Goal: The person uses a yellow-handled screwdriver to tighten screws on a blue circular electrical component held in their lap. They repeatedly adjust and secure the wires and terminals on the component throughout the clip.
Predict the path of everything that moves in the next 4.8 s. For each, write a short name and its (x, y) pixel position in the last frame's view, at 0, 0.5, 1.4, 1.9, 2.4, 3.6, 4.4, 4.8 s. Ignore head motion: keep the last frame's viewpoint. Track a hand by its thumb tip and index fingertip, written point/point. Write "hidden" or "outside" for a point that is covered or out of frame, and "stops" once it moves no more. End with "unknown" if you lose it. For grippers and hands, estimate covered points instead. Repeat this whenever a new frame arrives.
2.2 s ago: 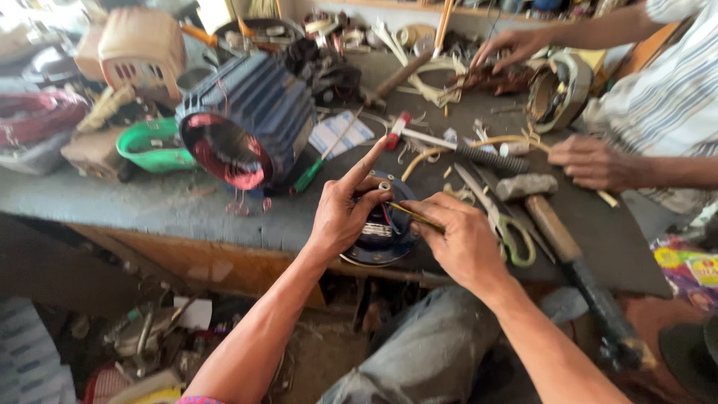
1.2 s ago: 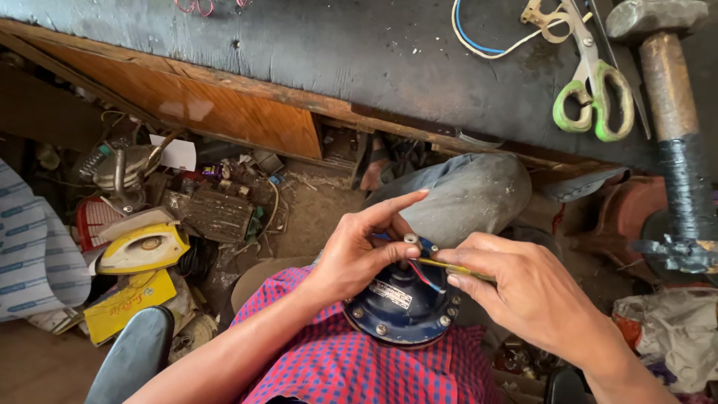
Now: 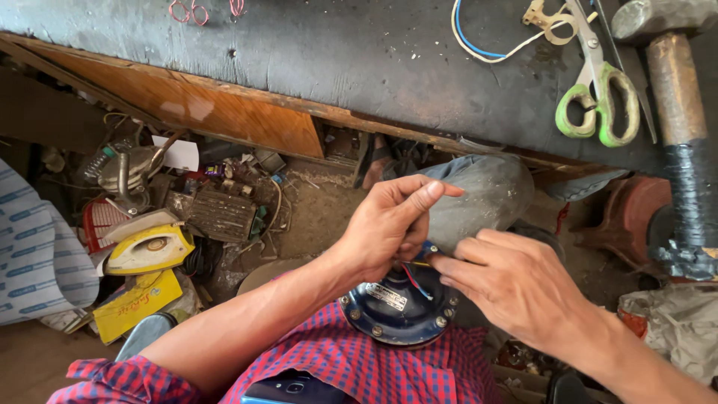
round blue fan motor: (397, 299) (394, 295) (392, 293) (392, 293) (393, 293) (395, 294) (395, 290) (402, 280)
yellow-handled screwdriver: (426, 265) (407, 259) (412, 262) (437, 250) (426, 249) (451, 286) (412, 296) (403, 320)
left hand: (436, 185)/(457, 197) (417, 179)/(442, 192) (419, 183)/(442, 193) (417, 187)/(439, 193) (416, 188)/(437, 193) (408, 180)/(437, 201) (412, 177)/(441, 197) (419, 178)/(447, 198)
right hand: (454, 287)/(440, 265) (454, 282)/(422, 253) (434, 284)/(417, 257) (449, 268)/(417, 251) (448, 267)/(414, 251) (440, 290)/(452, 282) (421, 331)/(415, 311) (391, 336)/(385, 332)

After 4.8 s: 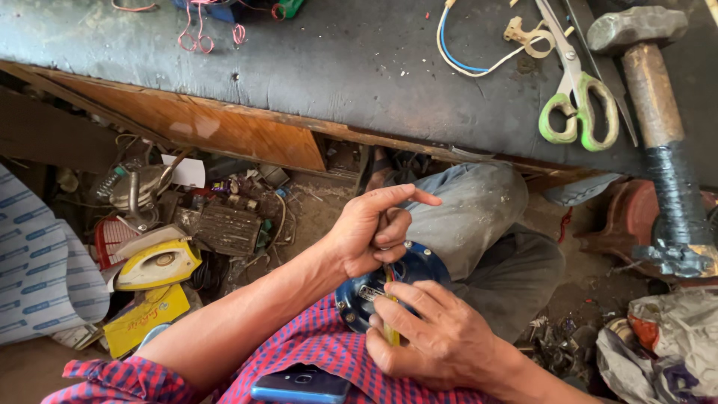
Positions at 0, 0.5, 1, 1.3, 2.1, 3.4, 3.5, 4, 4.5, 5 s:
round blue fan motor: (392, 283) (421, 284) (403, 290) (403, 289) (415, 278) (408, 291) (409, 289) (401, 283) (395, 278) (405, 276)
yellow-handled screwdriver: (390, 320) (359, 323) (411, 333) (421, 332) (389, 332) (538, 276) (526, 276) (467, 265) (433, 272) (531, 253)
left hand: (405, 186)/(433, 204) (435, 200)/(460, 222) (431, 208)/(451, 204) (414, 262)/(437, 233) (418, 266)/(442, 221) (416, 252)/(426, 212) (417, 249)/(426, 210) (415, 226)/(421, 190) (414, 220)/(416, 185) (411, 214)/(413, 182)
right hand: (380, 336)/(373, 331) (345, 326)/(339, 320) (405, 369)/(385, 353) (413, 363)/(406, 351) (371, 330)/(360, 329) (522, 269)/(553, 231) (516, 270)/(557, 232) (454, 269)/(443, 243) (418, 262)/(419, 253) (514, 225)/(500, 229)

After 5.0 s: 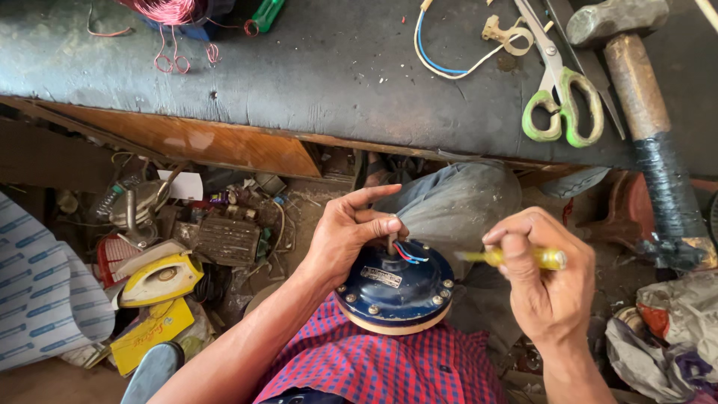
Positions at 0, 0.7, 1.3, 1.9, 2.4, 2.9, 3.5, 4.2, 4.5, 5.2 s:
round blue fan motor: (395, 285) (390, 287) (376, 287) (391, 290) (391, 291) (378, 292) (394, 292) (393, 306) (394, 308) (395, 314)
yellow-handled screwdriver: (516, 258) (451, 271) (398, 283) (444, 282) (448, 280) (397, 258) (452, 272) (451, 320) (455, 318) (456, 300)
left hand: (397, 222)/(399, 188) (397, 224)/(398, 188) (401, 228)/(403, 191) (401, 227)/(405, 195) (401, 229)/(406, 194) (404, 230)/(407, 193) (405, 235)/(410, 198) (400, 272)/(412, 224) (396, 272)/(405, 221) (412, 215)/(439, 200)
right hand: (497, 230)/(484, 234) (432, 272)/(440, 257) (392, 305)/(390, 289) (433, 283)/(433, 271) (435, 284)/(445, 269) (406, 290)/(404, 279) (436, 275)/(441, 261) (442, 323)/(442, 294) (448, 323)/(444, 294) (455, 305)/(439, 290)

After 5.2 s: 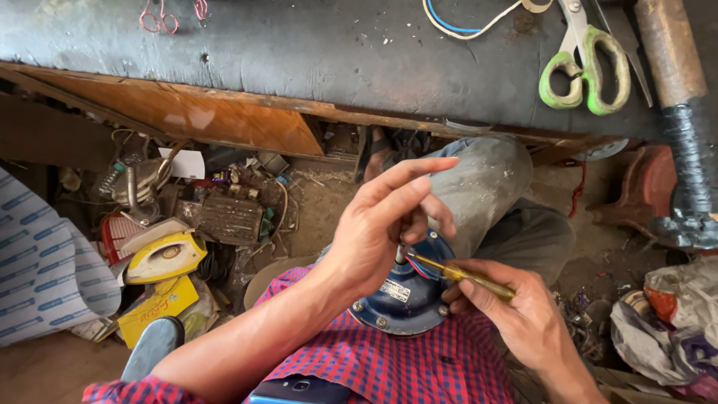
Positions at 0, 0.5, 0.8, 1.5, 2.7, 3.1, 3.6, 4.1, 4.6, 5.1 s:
yellow-handled screwdriver: (467, 277) (467, 261) (463, 250) (462, 249) (443, 265) (447, 273) (423, 255) (445, 240) (443, 261) (427, 257)
left hand: (422, 184)/(452, 168) (435, 172)/(462, 207) (432, 172)/(461, 211) (431, 181)/(455, 194) (412, 170)/(430, 214) (413, 171)/(428, 215) (415, 177)/(430, 217) (410, 178)/(423, 218) (412, 183)/(422, 226) (414, 186)/(424, 225)
right hand: (466, 282)/(449, 267) (466, 276)/(453, 251) (470, 264)/(452, 241) (459, 260)/(444, 238) (453, 281)/(436, 255) (450, 289)/(439, 255) (475, 268)/(435, 250) (464, 256)/(430, 247) (447, 277)/(432, 249) (446, 274)/(429, 249)

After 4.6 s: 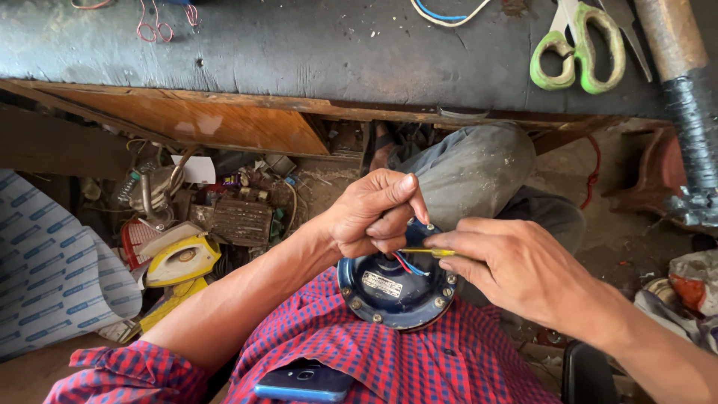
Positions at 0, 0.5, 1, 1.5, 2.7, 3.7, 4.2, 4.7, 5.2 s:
yellow-handled screwdriver: (440, 252) (424, 250) (446, 225) (453, 257) (451, 237) (407, 256) (416, 252) (438, 246) (440, 248)
left hand: (405, 175)/(417, 217) (407, 178)/(419, 217) (402, 175)/(415, 215) (403, 177)/(414, 218) (399, 173)/(408, 217) (400, 171)/(409, 214) (402, 172)/(410, 218) (397, 172)/(405, 216) (395, 173)/(402, 215)
right hand: (444, 268)/(428, 241) (444, 266)/(427, 241) (456, 244)/(422, 234) (447, 271)/(425, 252) (471, 244)/(451, 225) (440, 280)/(420, 252) (445, 272)/(425, 248) (455, 267)/(448, 258) (440, 259)/(422, 239)

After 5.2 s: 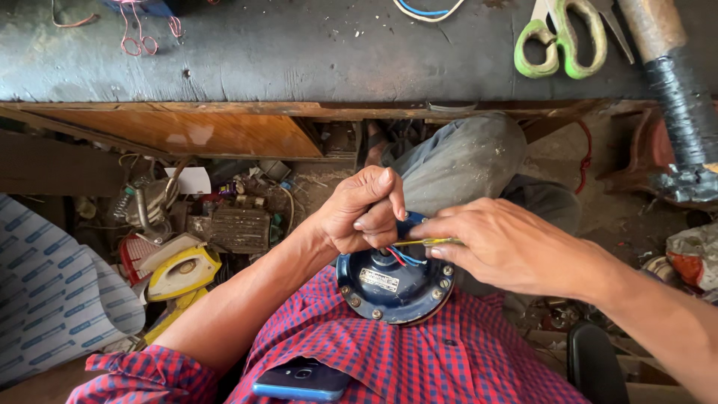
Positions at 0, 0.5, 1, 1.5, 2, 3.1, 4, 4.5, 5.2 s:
round blue fan motor: (395, 276) (397, 274) (407, 257) (427, 223) (382, 18) outside outside outside outside
yellow-handled screwdriver: (433, 241) (430, 213) (418, 219) (460, 200) outside outside outside outside outside
left hand: (384, 171)/(394, 212) (383, 169)/(394, 209) (397, 186)/(416, 182) (448, 145)/(454, 103) outside outside outside outside outside
right hand: (433, 252)/(414, 234) (446, 226)/(411, 227) (443, 225)/(431, 213) (444, 218)/(431, 198) outside outside outside outside outside

